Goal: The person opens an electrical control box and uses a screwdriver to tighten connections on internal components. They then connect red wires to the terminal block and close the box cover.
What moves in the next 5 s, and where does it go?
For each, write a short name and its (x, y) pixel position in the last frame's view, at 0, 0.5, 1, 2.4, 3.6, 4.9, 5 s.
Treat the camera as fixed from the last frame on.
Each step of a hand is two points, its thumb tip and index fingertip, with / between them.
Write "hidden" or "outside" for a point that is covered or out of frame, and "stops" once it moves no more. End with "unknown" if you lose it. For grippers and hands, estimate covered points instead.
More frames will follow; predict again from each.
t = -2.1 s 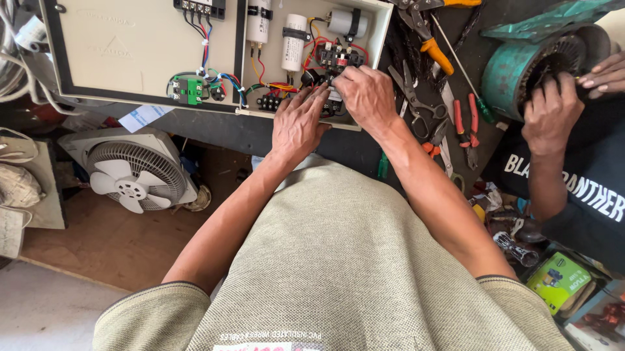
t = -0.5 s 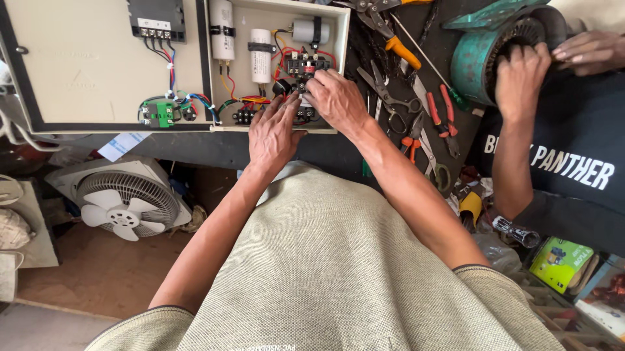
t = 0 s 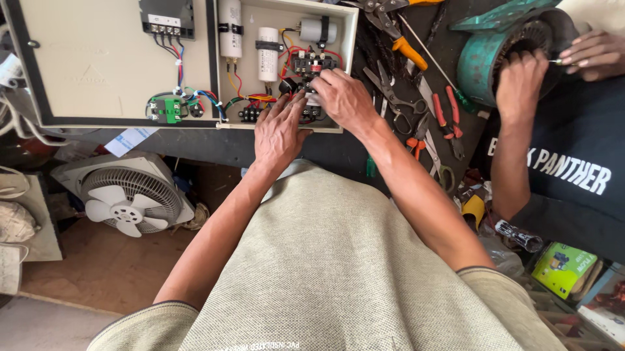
left hand: (310, 133)/(305, 98) (312, 134)/(306, 98) (275, 129)/(263, 93) (323, 140)/(321, 106) (324, 140)/(317, 99) (250, 162)/(249, 153) (234, 166)/(230, 159)
right hand: (309, 96)/(318, 86) (311, 96)/(320, 89) (278, 88)/(275, 78) (404, 144)/(410, 138) (332, 120)/(331, 114) (325, 118)/(329, 114) (325, 118)/(329, 114)

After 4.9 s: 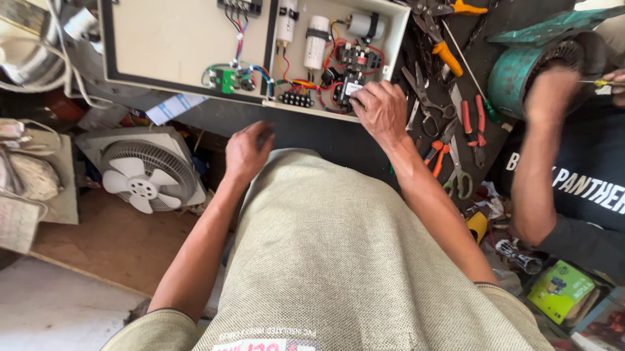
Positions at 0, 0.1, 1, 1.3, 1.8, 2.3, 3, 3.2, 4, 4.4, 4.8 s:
left hand: (271, 136)/(271, 126) (254, 140)/(250, 132) (197, 120)/(195, 130) (197, 120)/(192, 129) (197, 121)/(192, 134) (197, 119)/(194, 131) (196, 120)/(193, 134) (196, 120)/(193, 134) (198, 119)/(194, 133) (197, 118)/(192, 132) (196, 116)/(190, 129)
right hand: (351, 101)/(355, 97) (351, 101)/(356, 97) (348, 97)/(358, 97) (349, 91)/(359, 95) (351, 90)/(358, 94) (351, 91)/(354, 97) (354, 96)/(358, 100) (358, 90)/(361, 100) (351, 84)/(354, 72) (350, 81)/(353, 67) (352, 80)/(352, 63)

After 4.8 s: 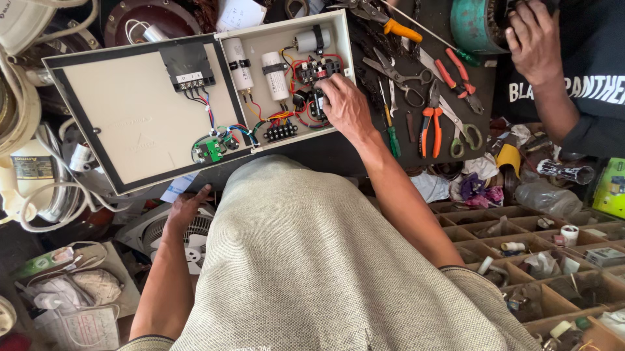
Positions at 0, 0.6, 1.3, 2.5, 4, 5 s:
left hand: (210, 186)/(209, 198) (211, 186)/(208, 197) (211, 185)/(207, 197) (208, 184)/(205, 198) (217, 190)/(211, 202) (314, 160)/(320, 123)
right hand: (326, 99)/(319, 85) (330, 100)/(318, 84) (331, 100)/(322, 83) (417, 110)/(424, 104) (332, 101)/(334, 97) (329, 104)/(332, 100)

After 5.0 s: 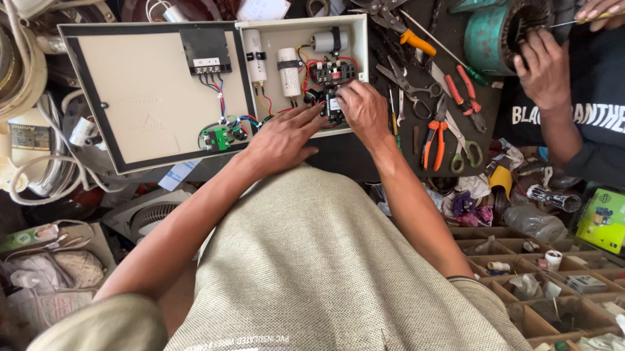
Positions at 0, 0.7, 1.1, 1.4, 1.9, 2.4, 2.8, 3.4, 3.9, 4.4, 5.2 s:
green-handled screwdriver with yellow collar: (394, 126) (394, 126) (394, 126) (394, 126) (392, 121) (439, 120) (375, 116) (365, 106) (365, 111) (361, 110) (362, 107)
left hand: (316, 153)/(327, 116) (316, 134)/(321, 118) (315, 134)/(320, 118) (312, 135)/(319, 119) (321, 136)/(321, 117) (348, 113)/(365, 79) (348, 116)/(355, 106) (347, 108)/(350, 101) (340, 108)/(347, 99) (324, 135)/(330, 123) (320, 132)/(329, 122)
right hand: (336, 99)/(340, 95) (339, 96)/(341, 92) (337, 97)/(341, 88) (394, 118)/(399, 114) (393, 154)/(404, 141) (455, 153)/(471, 139) (380, 113)/(393, 94) (370, 104)/(383, 84) (358, 103)/(392, 101) (355, 104)/(357, 80) (367, 104)/(384, 67)

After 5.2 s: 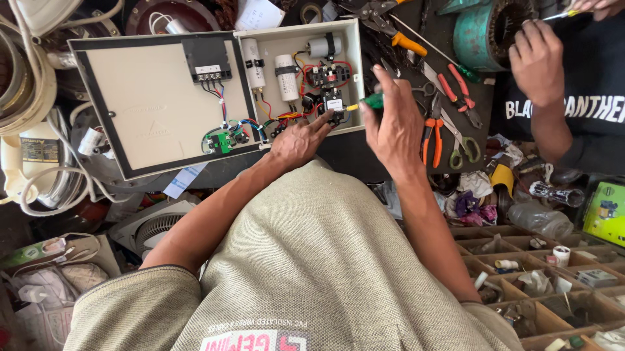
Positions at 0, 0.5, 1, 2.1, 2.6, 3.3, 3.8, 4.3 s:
green-handled screwdriver with yellow collar: (358, 105) (357, 107) (359, 109) (366, 95) (366, 95) (351, 89) (358, 92) (358, 91)
right hand: (363, 103)/(378, 66) (363, 108)/(374, 73) (366, 107)/(379, 80) (373, 97)/(389, 76) (372, 95)/(389, 73) (357, 92)/(359, 59) (356, 91)/(374, 60) (360, 89)/(377, 62)

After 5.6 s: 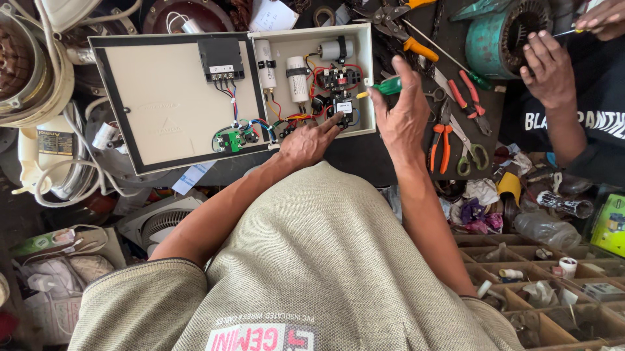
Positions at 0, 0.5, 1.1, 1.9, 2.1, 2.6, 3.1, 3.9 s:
green-handled screwdriver with yellow collar: (370, 93) (370, 93) (364, 97) (381, 95) (389, 95) (371, 93) (373, 90) (360, 86)
right hand: (371, 90)/(399, 60) (379, 95)/(387, 65) (368, 100)/(376, 73) (384, 91)/(404, 73) (393, 96)/(413, 81) (376, 98)/(388, 82) (382, 102)/(384, 92) (373, 93)/(380, 92)

